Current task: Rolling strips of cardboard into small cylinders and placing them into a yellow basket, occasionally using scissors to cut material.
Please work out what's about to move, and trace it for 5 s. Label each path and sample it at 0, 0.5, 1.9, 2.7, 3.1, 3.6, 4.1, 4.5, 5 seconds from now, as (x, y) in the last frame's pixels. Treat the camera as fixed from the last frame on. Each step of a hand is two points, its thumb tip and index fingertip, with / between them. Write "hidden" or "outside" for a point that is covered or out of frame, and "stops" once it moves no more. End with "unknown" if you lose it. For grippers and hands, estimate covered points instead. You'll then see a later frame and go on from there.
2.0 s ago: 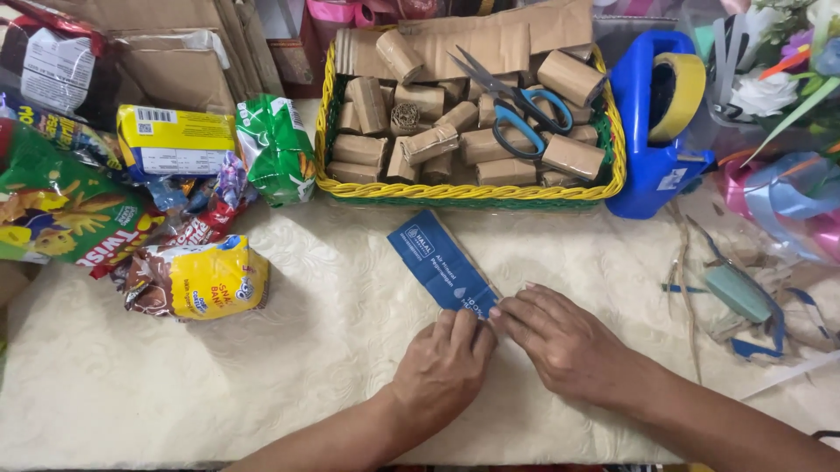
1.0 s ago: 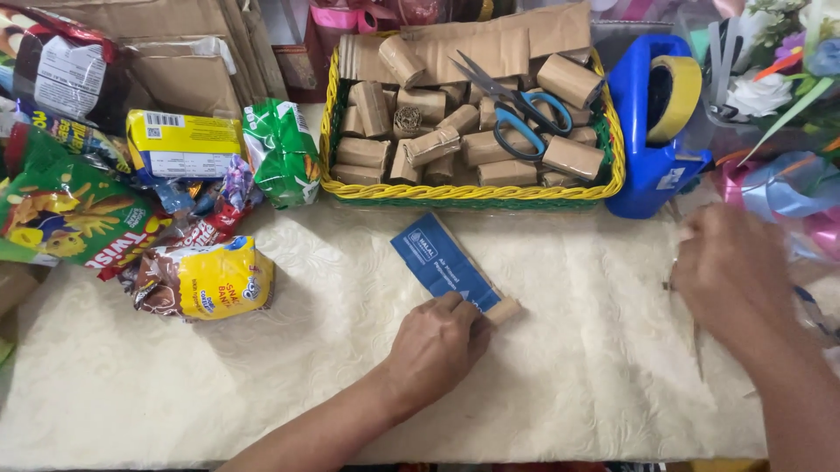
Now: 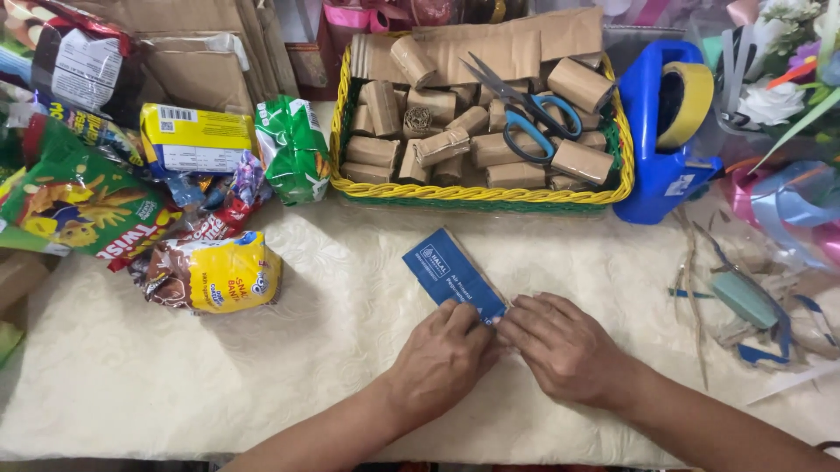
cardboard strip with blue printed side: (461, 285) (492, 297) (494, 280) (489, 293) (487, 284) (485, 275) (487, 265) (486, 262) (488, 251)
left hand: (504, 338)/(480, 342) (492, 351)/(489, 354) (492, 321)/(483, 320) (488, 336)/(494, 320) (479, 321)/(490, 315) (476, 291)/(475, 289) (478, 288)/(478, 278) (475, 264)/(470, 260) (480, 263)/(474, 240)
right hand: (517, 340)/(501, 325) (513, 360)/(512, 343) (511, 328)/(512, 316) (522, 335)/(513, 322) (524, 311)/(511, 307) (512, 295)/(502, 283) (499, 266)/(507, 265) (494, 272)/(502, 255) (497, 262)/(507, 256)

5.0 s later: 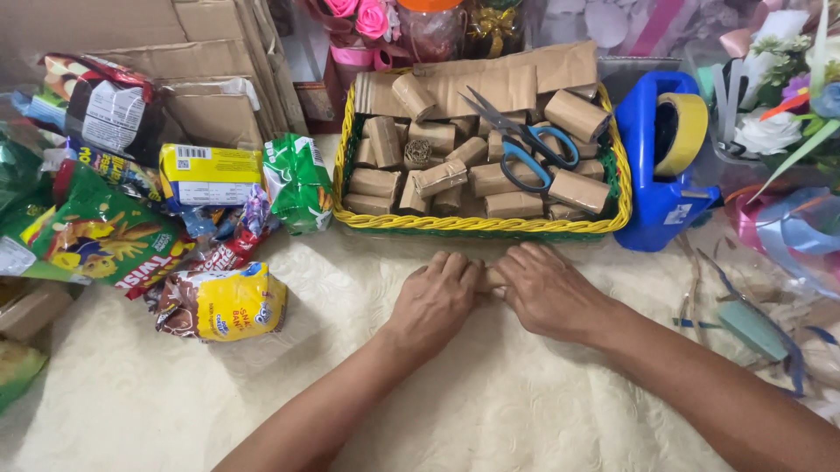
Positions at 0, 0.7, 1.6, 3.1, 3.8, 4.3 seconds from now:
cardboard strip with blue printed side: (488, 279) (516, 286) (498, 281) (485, 285) (500, 287) (503, 289)
left hand: (480, 291)/(475, 268) (517, 305)/(518, 277) (507, 297)/(497, 293) (499, 291)/(495, 296) (502, 309)/(497, 295) (505, 322)/(502, 303)
right hand: (496, 291)/(507, 284) (517, 293)/(501, 246) (504, 289)/(483, 255) (485, 317)/(479, 259) (491, 306)/(489, 270) (498, 295)/(498, 276)

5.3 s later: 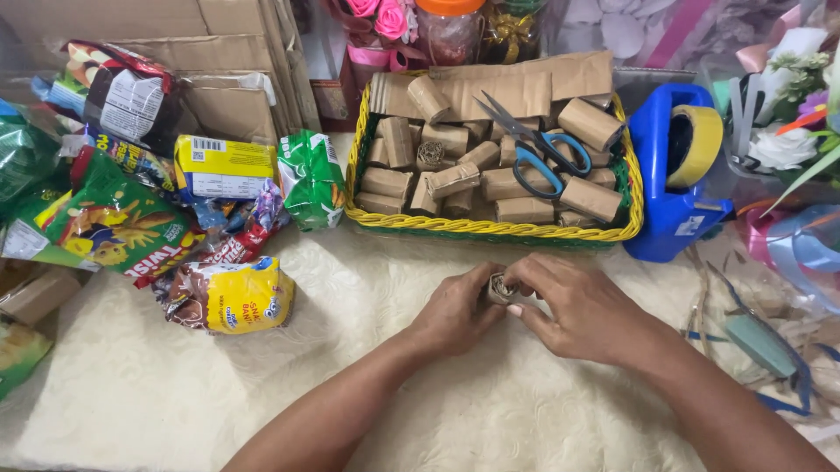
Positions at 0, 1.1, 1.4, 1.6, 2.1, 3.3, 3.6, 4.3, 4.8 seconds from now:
cardboard strip with blue printed side: (500, 288) (502, 289) (503, 289) (504, 289) (503, 289) (524, 300) (519, 297) (514, 305) (512, 287)
left hand: (503, 311)/(505, 280) (503, 310)/(506, 276) (504, 311)/(507, 276) (504, 312)/(508, 276) (504, 310)/(508, 275) (533, 331)/(546, 299) (527, 328)/(534, 294) (536, 308)/(535, 298) (509, 308)/(508, 274)
right hand: (516, 308)/(515, 291) (525, 306)/(522, 293) (528, 304)/(524, 296) (526, 302)/(526, 296) (528, 289)/(533, 304) (523, 276)/(518, 277) (519, 286)/(516, 275) (516, 280)/(509, 265) (534, 293)/(513, 270)

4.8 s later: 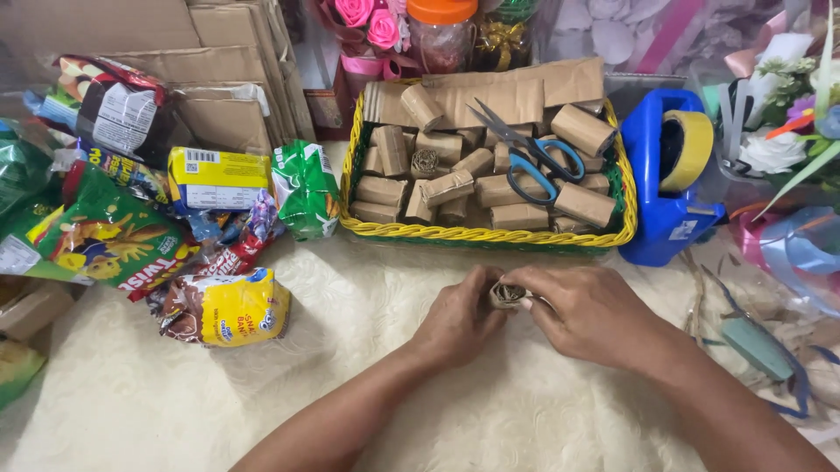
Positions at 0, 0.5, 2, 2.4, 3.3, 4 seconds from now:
left hand: (504, 316)/(503, 281) (506, 316)/(505, 282) (507, 318)/(502, 283) (504, 315)/(503, 282) (515, 324)/(509, 315) (519, 329)/(512, 317)
right hand: (529, 301)/(507, 279) (532, 304)/(514, 295) (533, 282)/(507, 271) (543, 300)/(513, 301) (674, 205)/(664, 192) (683, 191)/(693, 218)

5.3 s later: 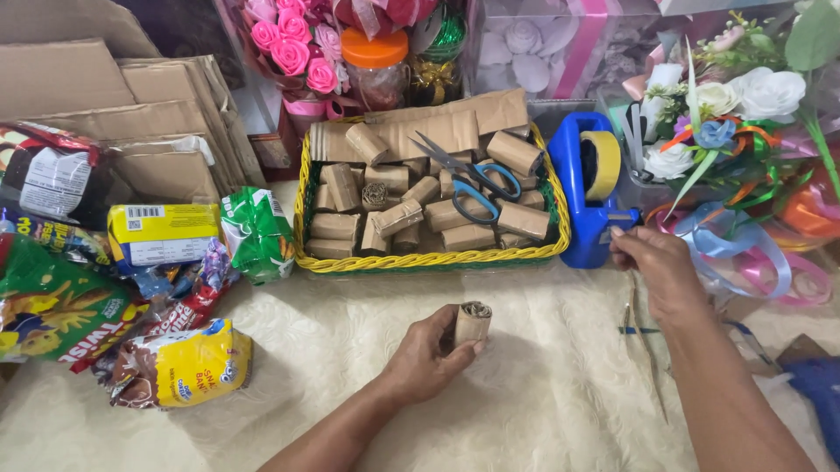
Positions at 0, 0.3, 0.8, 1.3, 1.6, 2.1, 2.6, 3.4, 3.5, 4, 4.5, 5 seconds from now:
cardboard strip with blue printed side: (472, 324) (472, 324) (472, 324) (469, 321) (464, 323) (462, 323) (465, 323) (472, 343) (472, 340) (457, 328) (456, 332) (464, 327)
piece of clear tape: (612, 218) (611, 220) (612, 228) (520, 329) (493, 342) (478, 328) (471, 323) hidden hidden hidden hidden hidden
left hand: (476, 344)/(475, 328) (477, 344)/(474, 331) (478, 345)/(473, 330) (473, 340)/(473, 316) (472, 343)/(464, 309) (473, 342)/(459, 309) (469, 342)/(461, 325) (467, 326)/(479, 351) (466, 323)/(477, 349) (448, 305)/(474, 338) (447, 308)/(472, 345) (465, 349)/(469, 350)
right hand: (612, 232)/(612, 243) (611, 232)/(614, 252) (615, 234)/(620, 260) (525, 323)/(551, 339) (496, 328)/(494, 345) (484, 319)/(501, 332) (476, 323)/(505, 333) (475, 352)/(482, 344) (494, 337)/(476, 297) (615, 207)/(625, 203) (478, 331)/(460, 319) (491, 324)/(470, 321)

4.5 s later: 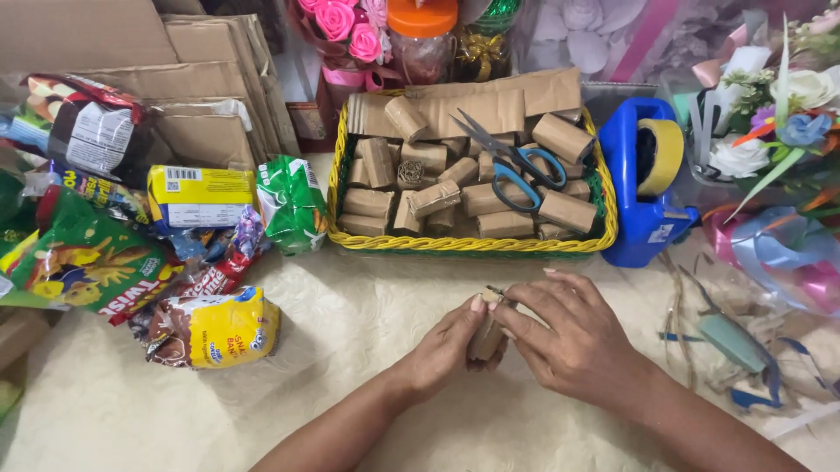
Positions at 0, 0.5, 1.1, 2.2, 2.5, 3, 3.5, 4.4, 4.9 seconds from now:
cardboard strip with blue printed side: (488, 323) (496, 318) (500, 329) (510, 327) (504, 321) (495, 313) stops
left hand: (482, 296)/(503, 337) (496, 340)/(499, 341) (506, 344)/(500, 333) (503, 353)/(509, 317) (511, 339)/(516, 314) (511, 339)/(509, 300) stops
right hand: (512, 324)/(495, 309) (525, 317)/(504, 312) (508, 315)/(508, 317) (513, 298)/(509, 306) (703, 194)/(705, 188) (667, 191)/(677, 217) (687, 204)/(686, 219) (665, 227)/(668, 242) (673, 235)/(671, 243)

